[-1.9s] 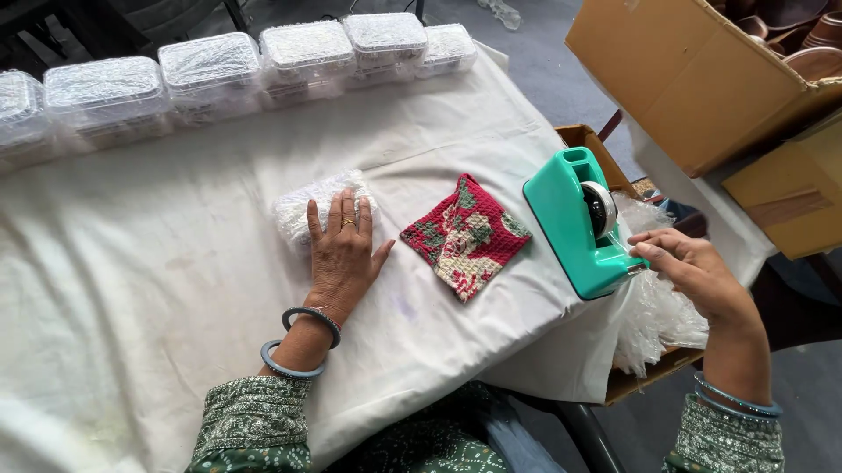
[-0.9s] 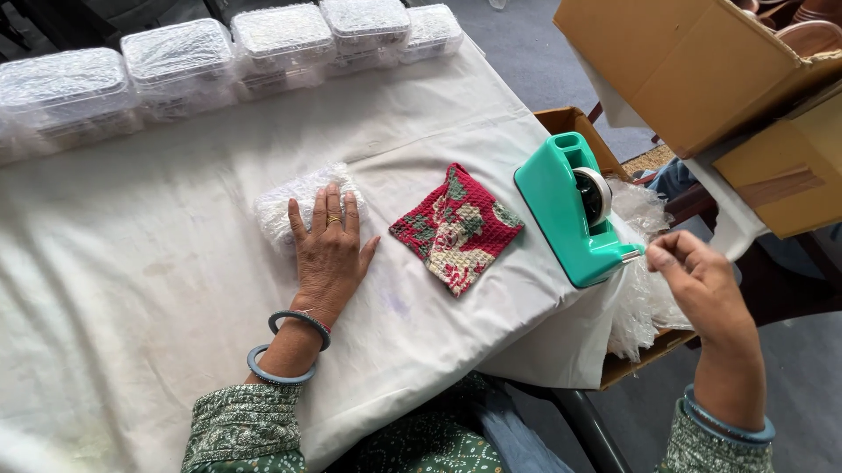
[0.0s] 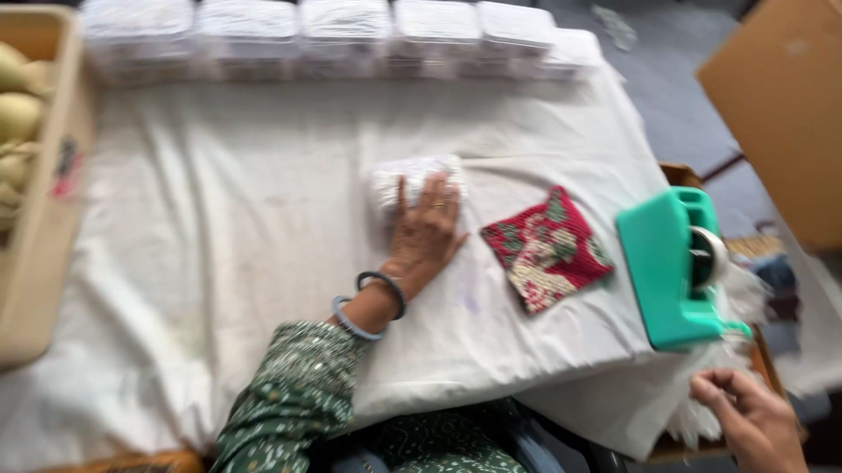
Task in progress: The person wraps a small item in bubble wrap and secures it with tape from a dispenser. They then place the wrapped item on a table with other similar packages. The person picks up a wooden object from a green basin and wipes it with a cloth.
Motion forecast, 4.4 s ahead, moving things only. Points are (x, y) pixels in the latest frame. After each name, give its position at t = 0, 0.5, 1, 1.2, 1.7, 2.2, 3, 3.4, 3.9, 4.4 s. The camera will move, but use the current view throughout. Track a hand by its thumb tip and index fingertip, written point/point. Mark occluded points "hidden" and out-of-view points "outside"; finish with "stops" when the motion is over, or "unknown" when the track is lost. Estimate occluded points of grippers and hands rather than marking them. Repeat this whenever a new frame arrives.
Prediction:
right hand: (701, 384)/(696, 381) (466, 173)/(466, 173) (438, 159)/(443, 157) (435, 162)/(440, 159) (435, 174)/(463, 130) (470, 146)/(469, 140) (441, 161)/(432, 149) (440, 161)/(439, 154) (446, 144)/(439, 132) (437, 157)/(427, 150)

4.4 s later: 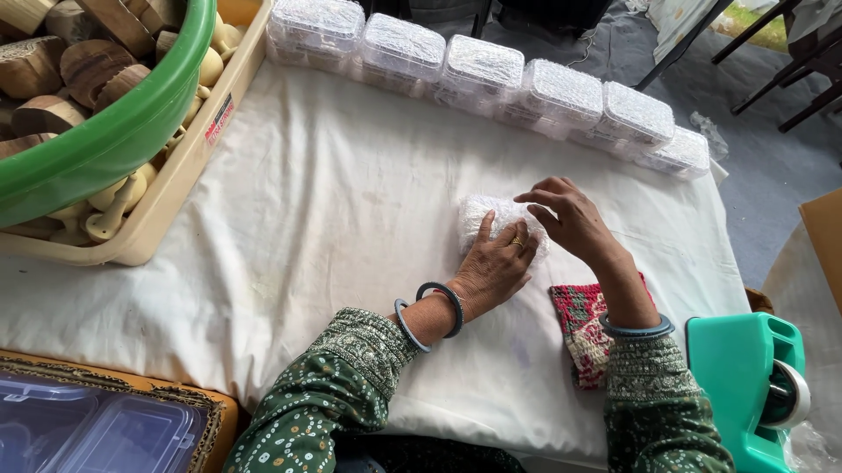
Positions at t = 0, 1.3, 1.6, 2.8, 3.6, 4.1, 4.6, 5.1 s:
bubble-wrapped clear plastic box: (500, 225) (499, 223) (498, 222) (514, 233) stops
left hand: (528, 274)/(536, 230) (529, 270)/(533, 230) (532, 276)/(533, 231) (520, 230)/(528, 218) (496, 263)/(511, 195) (501, 263)/(511, 201) stops
right hand: (528, 209)/(520, 199) (516, 210)/(516, 205) (504, 206)/(509, 157) (547, 258)/(547, 236) outside outside outside outside

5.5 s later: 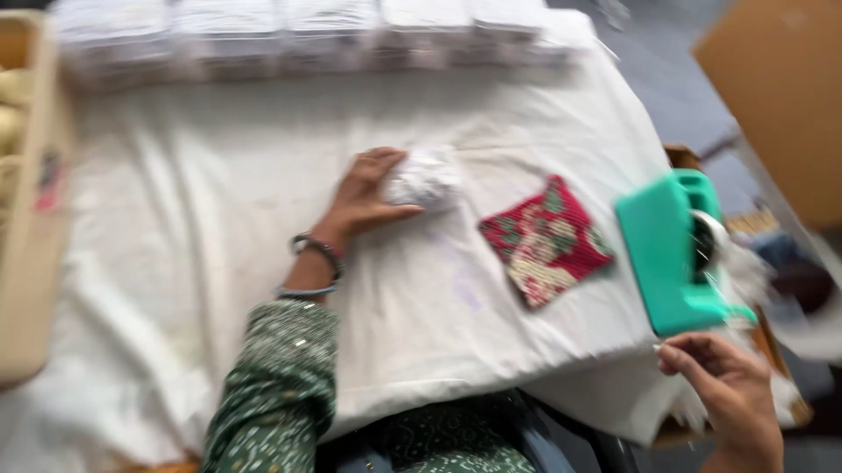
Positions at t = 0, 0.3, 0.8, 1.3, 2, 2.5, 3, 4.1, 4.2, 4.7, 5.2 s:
bubble-wrapped clear plastic box: (420, 181) (420, 179) (424, 180) (424, 180) (424, 181) (424, 182) (424, 176) (421, 163) (425, 152) (417, 170) (422, 176)
left hand: (417, 213)/(401, 153) (423, 211)/(407, 150) (427, 212)/(411, 150) (428, 213)/(411, 150) (426, 212)/(411, 151) (426, 213)/(411, 151) (425, 209)/(409, 148) (390, 160)/(369, 165) (383, 148)/(370, 142) (376, 159)/(361, 146) (388, 178)/(366, 148)
right hand: (665, 349)/(663, 344) (519, 240)/(513, 230) (450, 170)/(450, 169) (447, 166)/(454, 161) (456, 160)/(453, 160) (437, 173)/(440, 170) (435, 178)/(454, 120) (456, 165)/(457, 145) (454, 170)/(463, 134) (471, 154)/(466, 149) (460, 177)/(460, 169)

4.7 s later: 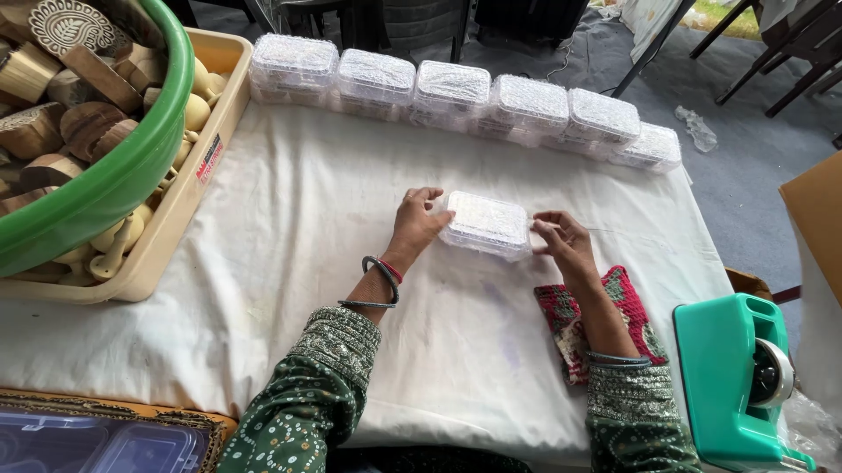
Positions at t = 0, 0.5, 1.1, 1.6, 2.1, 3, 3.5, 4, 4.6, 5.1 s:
bubble-wrapped clear plastic box: (485, 225) (491, 231) (507, 211) (555, 180) (714, 110) (676, 116) (672, 113) (670, 109) (654, 121) (654, 121)
left hand: (453, 207)/(442, 193) (458, 226)/(445, 196) (473, 213)/(457, 183) (471, 202)/(459, 193) (476, 219)/(483, 215) (480, 217)/(490, 219) (480, 219)/(490, 220) (480, 219)/(490, 219) (477, 219)/(488, 218) (478, 227)/(485, 223)
right hand: (539, 222)/(534, 217) (523, 240)/(524, 233) (533, 225)/(524, 236) (588, 198)/(581, 201) (757, 136)/(754, 141) (707, 135)/(700, 145) (725, 138)/(705, 149) (707, 130)/(706, 130) (675, 155)/(676, 155) (508, 258)/(512, 243)

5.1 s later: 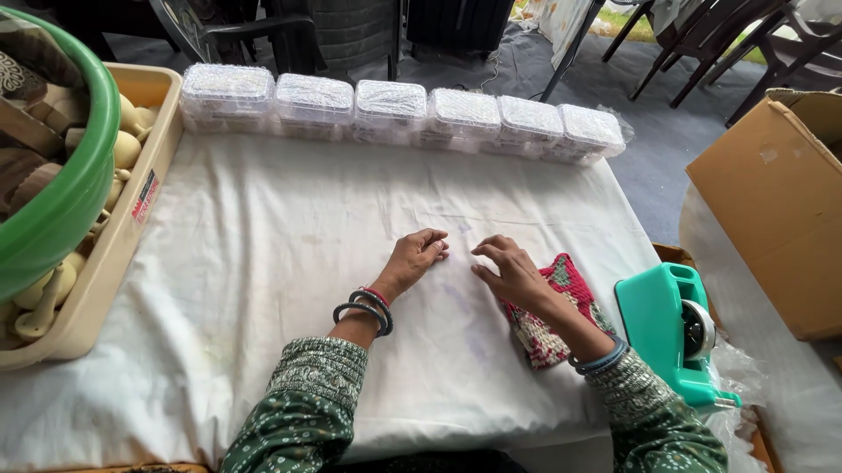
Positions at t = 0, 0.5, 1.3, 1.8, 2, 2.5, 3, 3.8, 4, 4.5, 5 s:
left hand: (441, 241)/(446, 236) (420, 266)/(422, 254) outside outside outside outside outside (24, 124)/(36, 85) outside (8, 118)/outside outside
right hand: (473, 267)/(474, 252) (475, 261)/(471, 246) (475, 247)/(479, 235) (477, 252)/(482, 240) stops

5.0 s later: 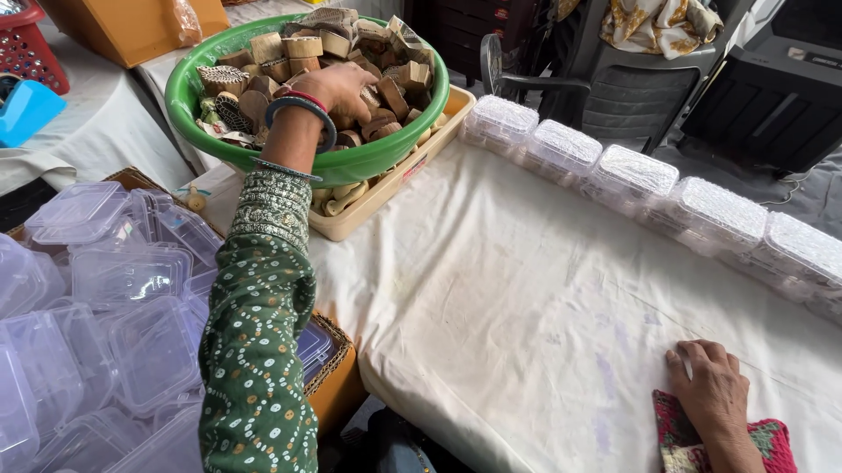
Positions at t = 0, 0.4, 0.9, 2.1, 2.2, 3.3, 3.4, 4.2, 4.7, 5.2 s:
red patterned knitted cloth: (717, 441) (717, 441) (704, 458) (624, 301) (623, 301) (630, 300) (608, 305) (623, 308) stops
round carved wooden printing block: (366, 97) (399, 62) (633, 216) (610, 278) (611, 278) (608, 290) (608, 289) (610, 286) (612, 275) (614, 279)
left hand: (365, 117)/(375, 79) (395, 101)/(398, 6) (597, 235)/(591, 170) (606, 277)/(624, 269) (610, 278)/(627, 270) (609, 276)/(629, 282) (605, 274)/(626, 277) (604, 260)/(633, 279) (608, 269)/(617, 259) (618, 285)/(631, 280)
right hand: (670, 357)/(681, 347) (680, 368)/(691, 354) (685, 448)/(721, 415) (637, 290)/(640, 277) (634, 289)/(640, 278) (633, 295)/(638, 277) (607, 306)/(610, 289) (631, 296)/(636, 282) (623, 296)/(629, 283) (628, 302)/(640, 292)

